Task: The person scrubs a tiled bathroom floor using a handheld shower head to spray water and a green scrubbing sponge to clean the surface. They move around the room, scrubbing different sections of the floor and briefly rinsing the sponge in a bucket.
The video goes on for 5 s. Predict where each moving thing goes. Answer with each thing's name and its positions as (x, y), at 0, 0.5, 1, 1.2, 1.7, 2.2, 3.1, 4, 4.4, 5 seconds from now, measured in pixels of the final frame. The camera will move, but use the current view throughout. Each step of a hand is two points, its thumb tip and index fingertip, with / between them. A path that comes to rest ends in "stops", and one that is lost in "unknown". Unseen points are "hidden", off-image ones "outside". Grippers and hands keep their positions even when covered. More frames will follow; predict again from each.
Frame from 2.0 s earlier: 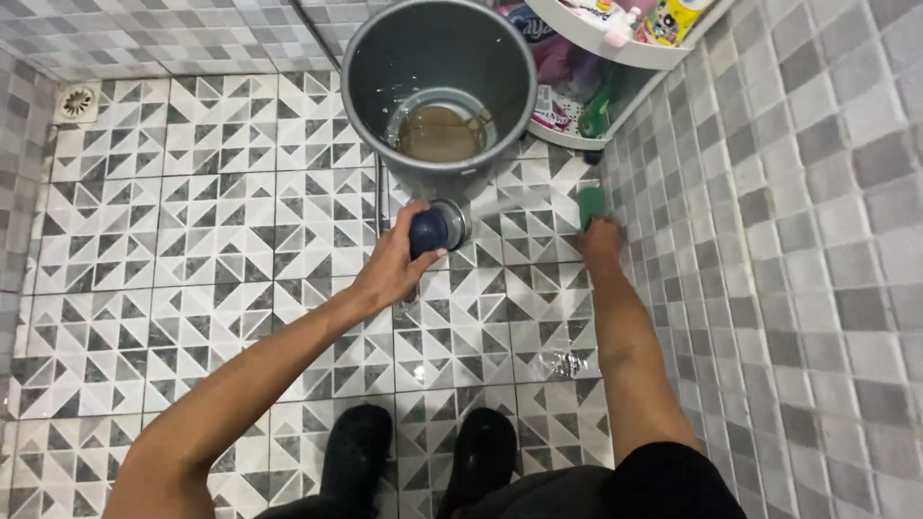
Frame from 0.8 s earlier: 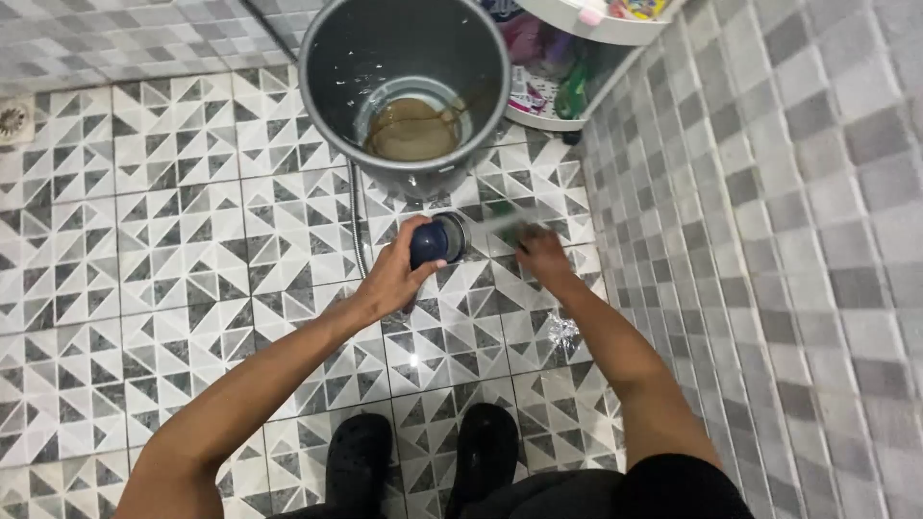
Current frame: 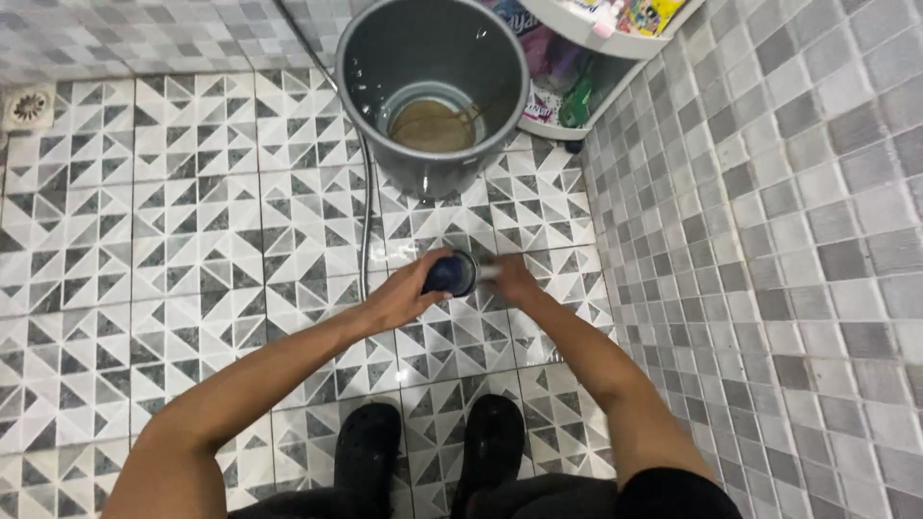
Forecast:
dark blue handheld shower head with hose: (451, 274) (448, 272) (461, 290) (447, 263) (467, 282) (450, 270) (526, 222) (612, 282) (663, 336) (611, 411)
green scrubbing sponge: (483, 267) (586, 253) (494, 245) (591, 256) (473, 253) (556, 237) (592, 283) (620, 334) (617, 356) (642, 490)
left hand: (450, 294)/(451, 254) (445, 290)/(445, 251) (456, 304)/(462, 264) (449, 286)/(446, 247) (463, 301)/(467, 260) (445, 287)/(447, 248) (514, 244)/(531, 208) (580, 294)/(629, 274) (630, 341)/(690, 324) (583, 407)/(629, 404)
right hand: (482, 283)/(484, 267) (567, 268)/(581, 260) (499, 271)/(504, 249) (577, 282)/(589, 268) (488, 274)/(488, 260) (533, 269)/(549, 254) (583, 309)/(595, 293) (618, 360)/(647, 340) (611, 386)/(632, 372) (629, 515)/(648, 496)

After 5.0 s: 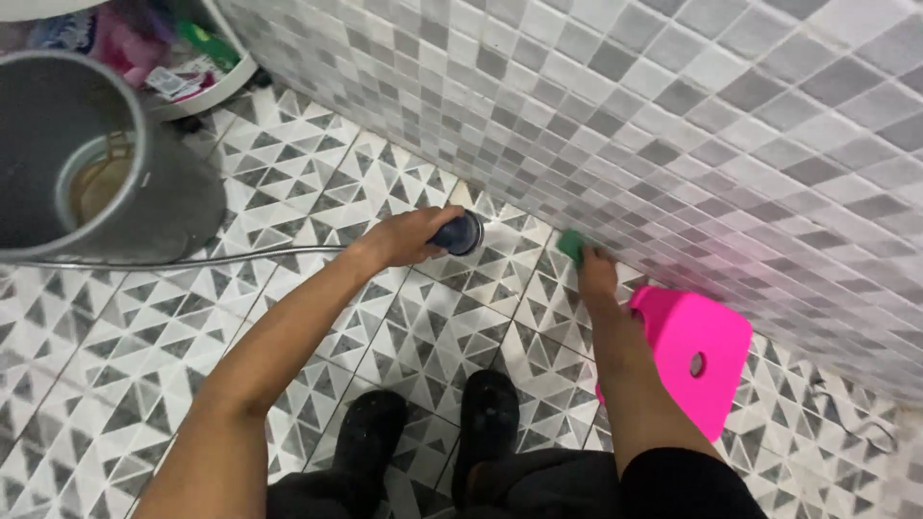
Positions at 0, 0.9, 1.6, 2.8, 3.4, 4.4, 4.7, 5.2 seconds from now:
dark blue handheld shower head with hose: (459, 234) (442, 221) (405, 239) (434, 236) (434, 239) (430, 227) (420, 229) (412, 229)
green scrubbing sponge: (574, 247) (542, 225) (455, 181) (466, 212) (582, 246) (538, 234) (573, 232) (544, 221)
left hand: (442, 253)/(462, 217) (431, 240)/(444, 202) (396, 256)/(403, 217) (423, 255)/(437, 218) (423, 255)/(435, 221) (421, 243)/(429, 209) (412, 246)/(418, 212) (405, 250)/(411, 213)
right hand: (582, 269)/(581, 245) (559, 243)/(551, 220) (469, 208)/(466, 184) (479, 242)/(480, 229) (588, 266)/(593, 253) (550, 257)/(554, 241) (556, 246)/(568, 249) (445, 258)/(445, 241)

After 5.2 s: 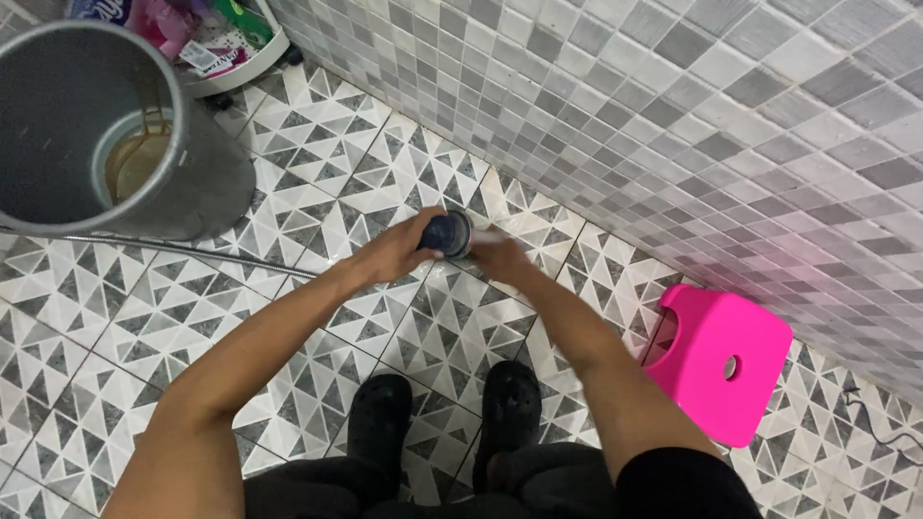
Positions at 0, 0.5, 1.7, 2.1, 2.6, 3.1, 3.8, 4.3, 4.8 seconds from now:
dark blue handheld shower head with hose: (447, 234) (435, 244) (480, 254) (484, 259) (479, 259) (441, 252) (217, 305) (166, 309) (139, 288)
green scrubbing sponge: (573, 222) (542, 210) (626, 253) (483, 226) (635, 259) (535, 249) (376, 233) (350, 203) (336, 167)
left hand: (440, 255)/(446, 217) (427, 268)/(432, 228) (462, 270)/(487, 234) (456, 263)/(489, 242) (455, 269)/(490, 240) (422, 273)/(435, 229) (241, 318)/(210, 278) (176, 324)/(160, 289) (152, 310)/(128, 269)
right hand: (472, 258)/(472, 240) (551, 233)/(555, 216) (618, 276)/(637, 261) (503, 253)/(505, 235) (630, 280)/(645, 263) (465, 262)/(468, 248) (387, 250)/(391, 246) (364, 232)/(369, 209) (284, 288)/(286, 279)

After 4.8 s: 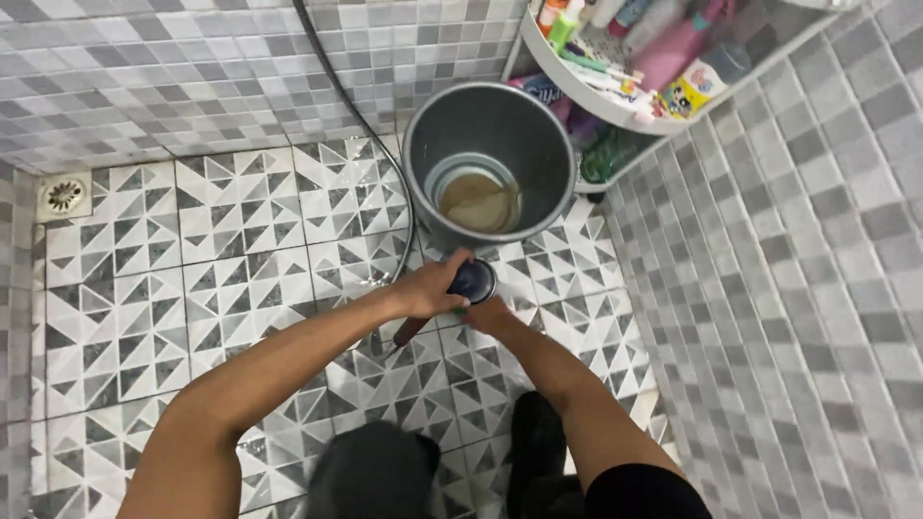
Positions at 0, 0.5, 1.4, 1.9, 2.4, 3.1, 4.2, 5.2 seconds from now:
dark blue handheld shower head with hose: (472, 281) (483, 280) (495, 276) (524, 277) (510, 276) (397, 274) (378, 301) (341, 289)
green scrubbing sponge: (566, 274) (577, 245) (576, 249) (583, 238) (543, 230) (539, 251) (489, 274) (492, 277)
left hand: (470, 303)/(473, 262) (483, 298)/(477, 265) (504, 292)/(483, 263) (534, 297)/(515, 265) (519, 297)/(501, 265) (414, 280)/(382, 262) (394, 315)/(367, 284) (361, 303)/(331, 274)
right hand: (468, 318)/(470, 310) (565, 262)/(587, 246) (567, 270)/(582, 254) (583, 260)/(590, 251) (551, 244)/(555, 236) (537, 270)/(550, 251) (498, 295)/(495, 275) (505, 294)/(500, 276)

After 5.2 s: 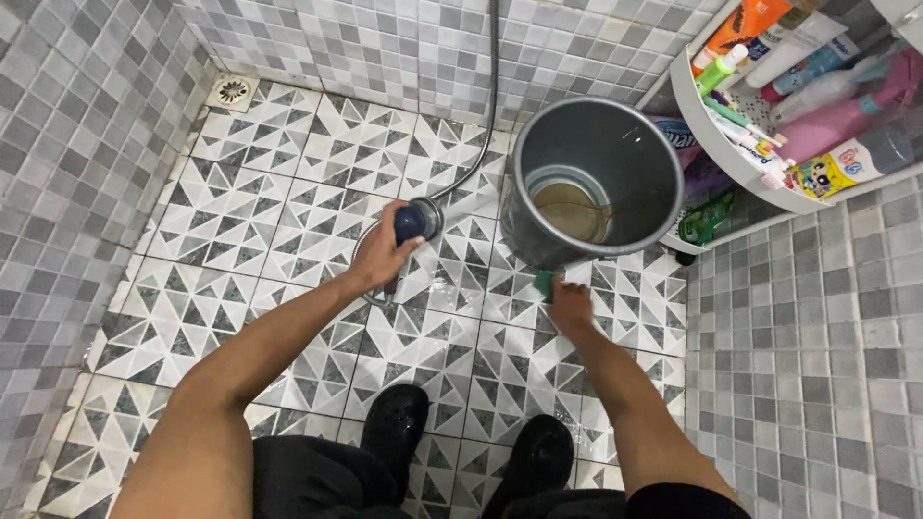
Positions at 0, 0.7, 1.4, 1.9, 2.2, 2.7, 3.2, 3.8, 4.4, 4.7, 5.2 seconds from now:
dark blue handheld shower head with hose: (414, 222) (501, 177) (525, 125) (550, 98) (559, 88) (576, 127) (558, 126) (574, 131) (572, 138) (559, 151) (545, 165)
green scrubbing sponge: (547, 285) (521, 303) (530, 299) stops
left hand: (426, 241)/(411, 206) (504, 194)/(497, 154) (532, 148)/(508, 114) (567, 123)/(542, 76) (569, 113)/(556, 69) (538, 165)/(540, 162) (537, 217)/(517, 217) (533, 220)/(519, 220) (518, 199)/(510, 221) (510, 208)/(515, 218) (502, 194)/(496, 205)
right hand: (553, 308)/(554, 289) (538, 314)/(531, 290) (487, 244)/(505, 220) (497, 211)/(510, 201) (516, 202)/(530, 181) (538, 183)/(541, 184) (533, 180)/(539, 178) (604, 192)/(607, 177) (591, 187)/(583, 192) (600, 163)/(594, 162) (614, 197)/(617, 182)

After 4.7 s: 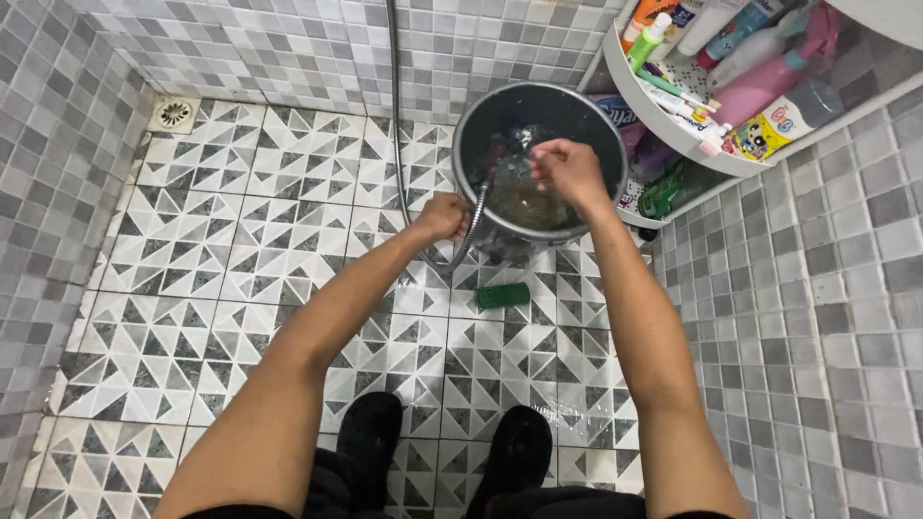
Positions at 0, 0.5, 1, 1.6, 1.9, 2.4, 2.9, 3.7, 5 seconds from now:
green scrubbing sponge: (502, 296) (502, 296) (502, 296) (502, 296) (502, 296) (480, 303) outside outside outside
left hand: (463, 208)/(470, 217) (450, 195)/(446, 206) (349, 242)/(346, 235) (110, 468)/(109, 451) (131, 484)/(139, 470) (223, 416)/(226, 404) outside outside outside
right hand: (540, 154)/(535, 152) (565, 186)/(567, 170) (483, 162)/(481, 153) (423, 316)/(418, 300) (451, 320)/(443, 291) (491, 311)/(488, 291) outside/(155, 509) outside outside

